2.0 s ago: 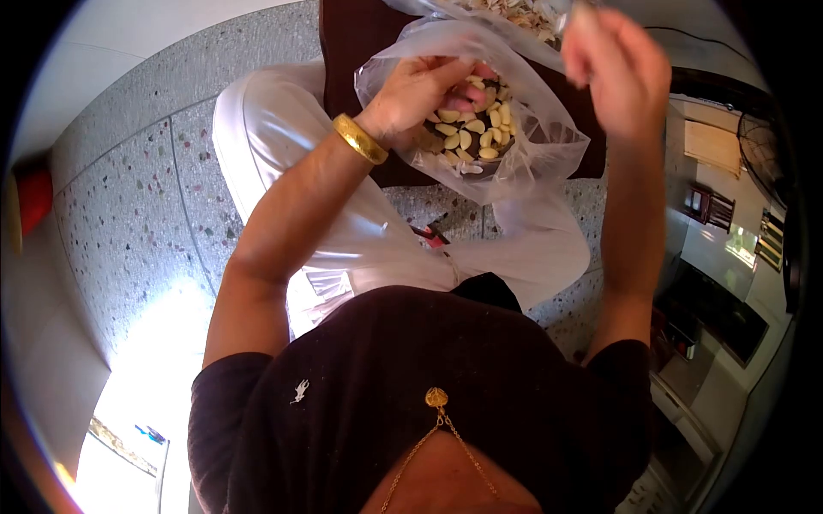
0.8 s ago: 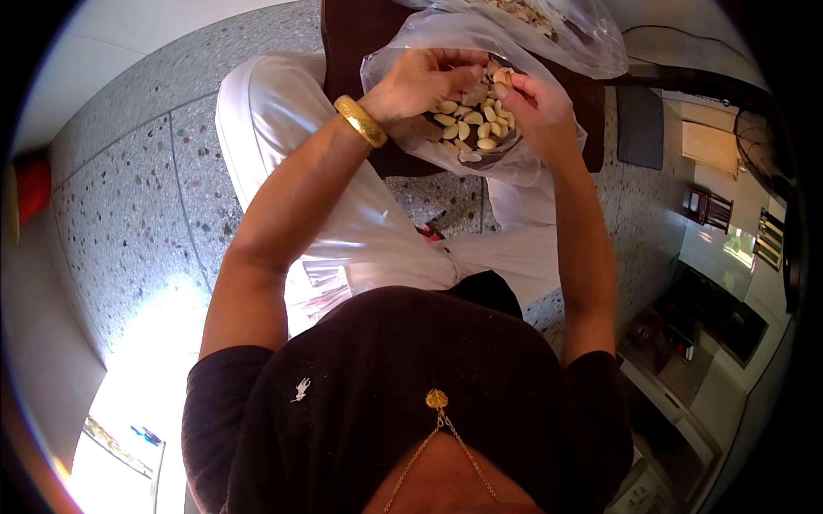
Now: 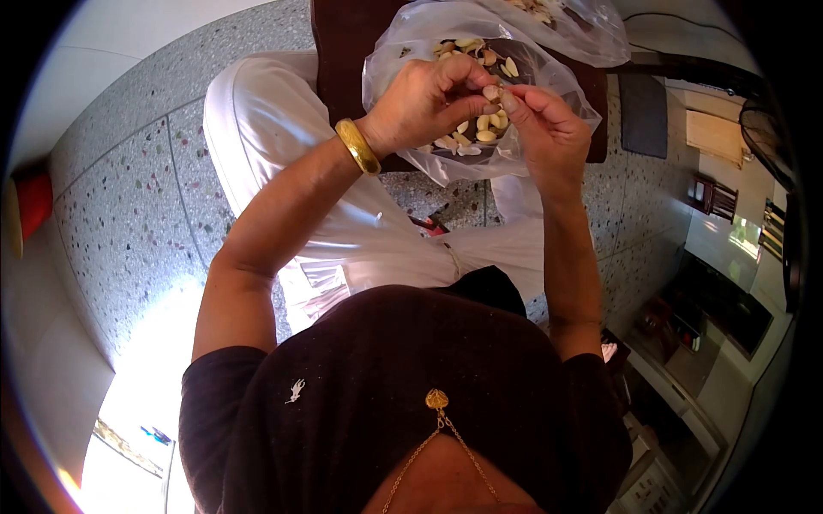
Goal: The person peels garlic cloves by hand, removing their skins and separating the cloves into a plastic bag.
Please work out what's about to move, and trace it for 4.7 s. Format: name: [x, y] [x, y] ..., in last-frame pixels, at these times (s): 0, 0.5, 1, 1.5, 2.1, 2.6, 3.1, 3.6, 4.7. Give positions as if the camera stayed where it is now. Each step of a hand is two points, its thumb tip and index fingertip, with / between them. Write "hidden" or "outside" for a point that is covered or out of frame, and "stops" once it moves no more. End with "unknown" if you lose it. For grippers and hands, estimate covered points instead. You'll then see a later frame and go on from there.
garlic clove: [492, 93] [491, 92] [493, 82] [484, 72] [490, 82] [488, 83] [485, 82] [474, 68] [491, 88]
left hand: [491, 107]/[486, 91] [481, 101]/[480, 89] [485, 86]/[497, 78] [469, 67]/[492, 67] [488, 90]/[502, 70] [484, 87]/[500, 72] [484, 88]/[495, 72] [470, 66]/[485, 59] [485, 93]/[503, 75]
right hand: [510, 101]/[508, 91] [500, 97]/[503, 100] [527, 92]/[519, 88] [523, 92]/[516, 86] [506, 87]/[506, 85] [507, 85]/[502, 84] [511, 80]/[502, 74] [486, 99]/[488, 98] [505, 91]/[506, 92]

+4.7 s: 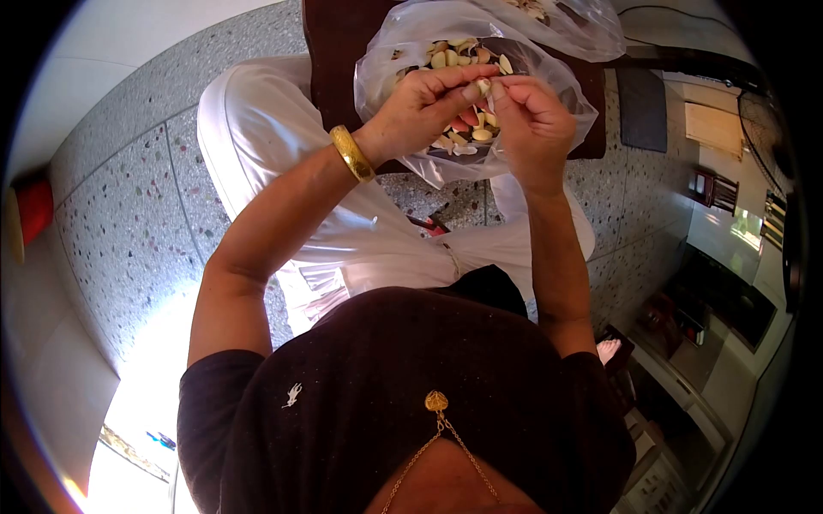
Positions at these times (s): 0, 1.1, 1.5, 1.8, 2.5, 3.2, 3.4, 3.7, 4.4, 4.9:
garlic clove: [484, 87] [471, 81] [474, 73] [475, 68] [482, 91] [476, 90] [478, 91] [477, 85] [468, 65] [485, 91]
left hand: [478, 93]/[496, 74] [474, 94]/[477, 75] [474, 79]/[483, 66] [470, 76]/[490, 67] [476, 103]/[500, 73] [470, 100]/[489, 76] [472, 101]/[488, 78] [475, 99]/[486, 77] [469, 72]/[486, 65] [481, 104]/[501, 79]

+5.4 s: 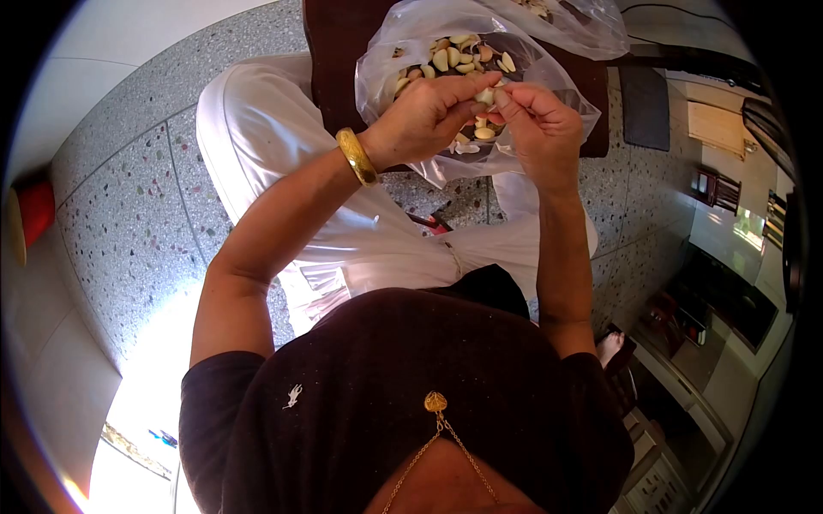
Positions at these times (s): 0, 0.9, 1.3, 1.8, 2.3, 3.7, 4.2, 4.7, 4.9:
garlic clove: [486, 95] [488, 100] [486, 95] [482, 88] [465, 71] hidden hidden hidden hidden
left hand: [482, 110]/[497, 79] [481, 100]/[500, 87] [477, 96]/[493, 82] [470, 71]/[485, 76] [458, 53]/[469, 60] [483, 91]/[490, 78] [483, 100]/[483, 85] [477, 110]/[472, 96] [479, 110]/[475, 97]
right hand: [502, 98]/[498, 95] [496, 103]/[497, 101] [516, 96]/[512, 91] [523, 95]/[514, 86] [498, 83]/[494, 73] [500, 94]/[495, 89] [506, 93]/[501, 87] [493, 96]/[490, 98] [496, 95]/[490, 97]

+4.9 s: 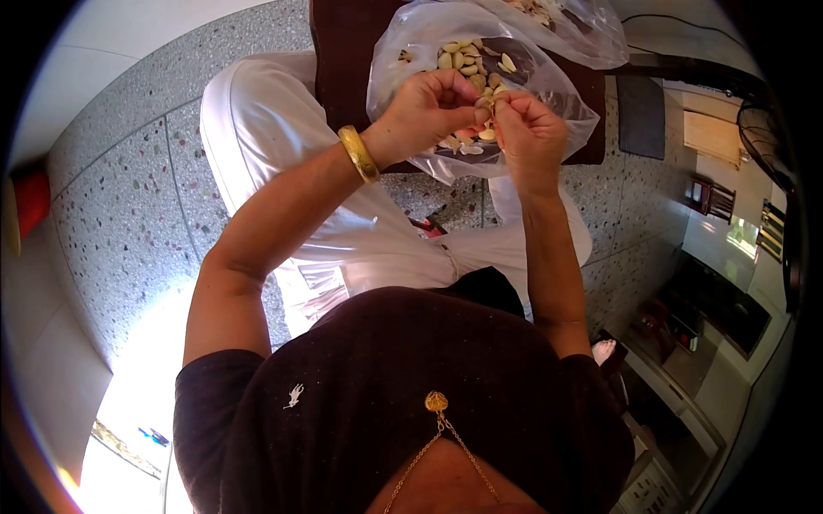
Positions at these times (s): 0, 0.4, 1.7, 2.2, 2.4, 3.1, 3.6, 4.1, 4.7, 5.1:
garlic clove: [486, 107] [490, 101] [488, 102] [486, 103] [486, 93] [478, 89] [479, 85] [482, 100] [480, 99] [481, 92]
left hand: [482, 116]/[478, 103] [483, 105]/[487, 94] [486, 107]/[497, 91] [482, 108]/[494, 97] [481, 98]/[495, 84] [482, 102]/[491, 84] [483, 86]/[494, 76] [481, 107]/[492, 91] [479, 107]/[473, 105] [482, 97]/[477, 89]
right hand: [499, 102]/[494, 104] [507, 96]/[501, 98] [498, 99]/[495, 98] [496, 102]/[499, 104] [511, 103]/[510, 101] [483, 98]/[480, 99] [511, 102]/[502, 100] [492, 97]/[487, 99] [491, 103]/[488, 104] [498, 97]/[490, 97]

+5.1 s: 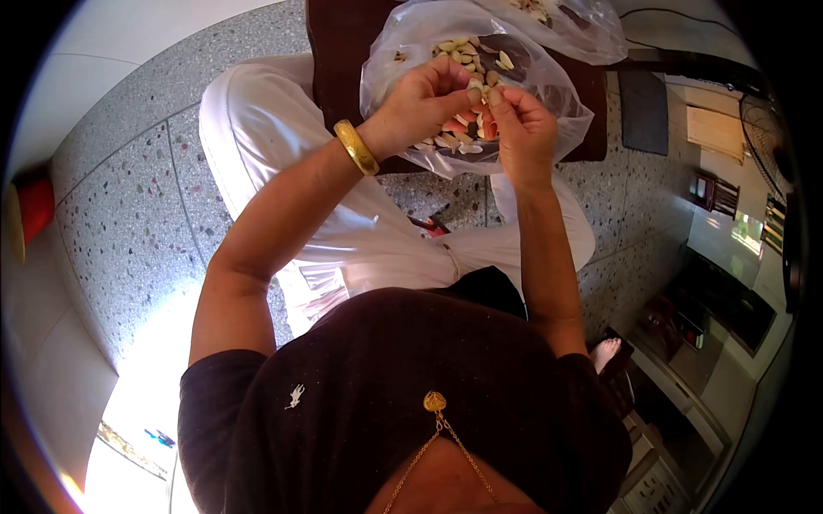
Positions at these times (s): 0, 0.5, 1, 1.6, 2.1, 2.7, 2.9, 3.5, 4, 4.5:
left hand: [478, 95]/[473, 87] [476, 95]/[474, 84] [479, 84]/[492, 77] [477, 90]/[481, 83] [480, 94]/[482, 89] [477, 86]/[482, 81] [485, 95]/[488, 90] [481, 106]/[491, 83] [482, 104]/[490, 82] [481, 116]/[481, 96]

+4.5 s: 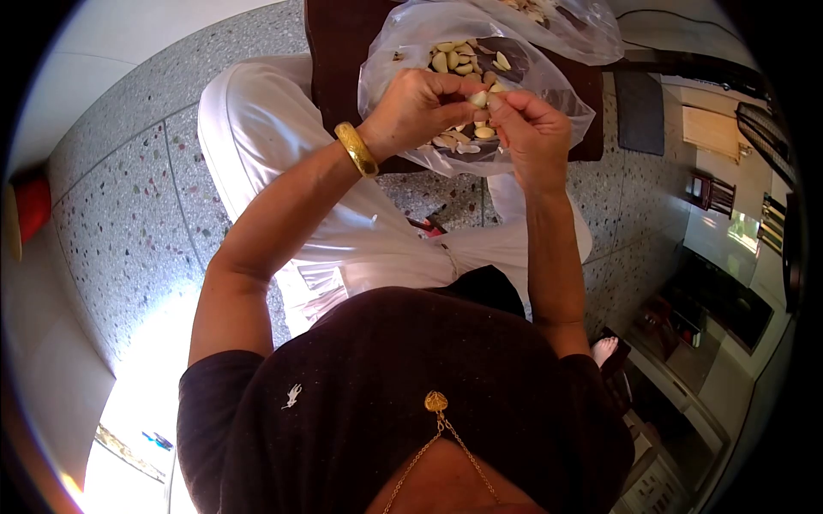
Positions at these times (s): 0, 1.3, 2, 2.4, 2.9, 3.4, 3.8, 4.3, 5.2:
garlic clove: [480, 99] [479, 90] [480, 88] [484, 87] [473, 80] [485, 85] [478, 76] [479, 79] hidden
papery garlic skins: hidden hidden hidden hidden [481, 97] [489, 98] [487, 95] [583, 115] outside
left hand: [480, 116]/[480, 96] [479, 92]/[483, 79] [480, 94]/[484, 82] [479, 86]/[483, 77] [473, 86]/[474, 76] [476, 85]/[473, 76] [473, 78]/[482, 72] [467, 65]/[489, 82] [436, 34]/[448, 38]
right hand: [494, 99]/[491, 97] [500, 95]/[496, 96] [490, 88]/[489, 83] [497, 90]/[496, 85] [491, 95]/[493, 96] [501, 90]/[497, 92] [512, 90]/[508, 84] [601, 97]/[602, 83] outside

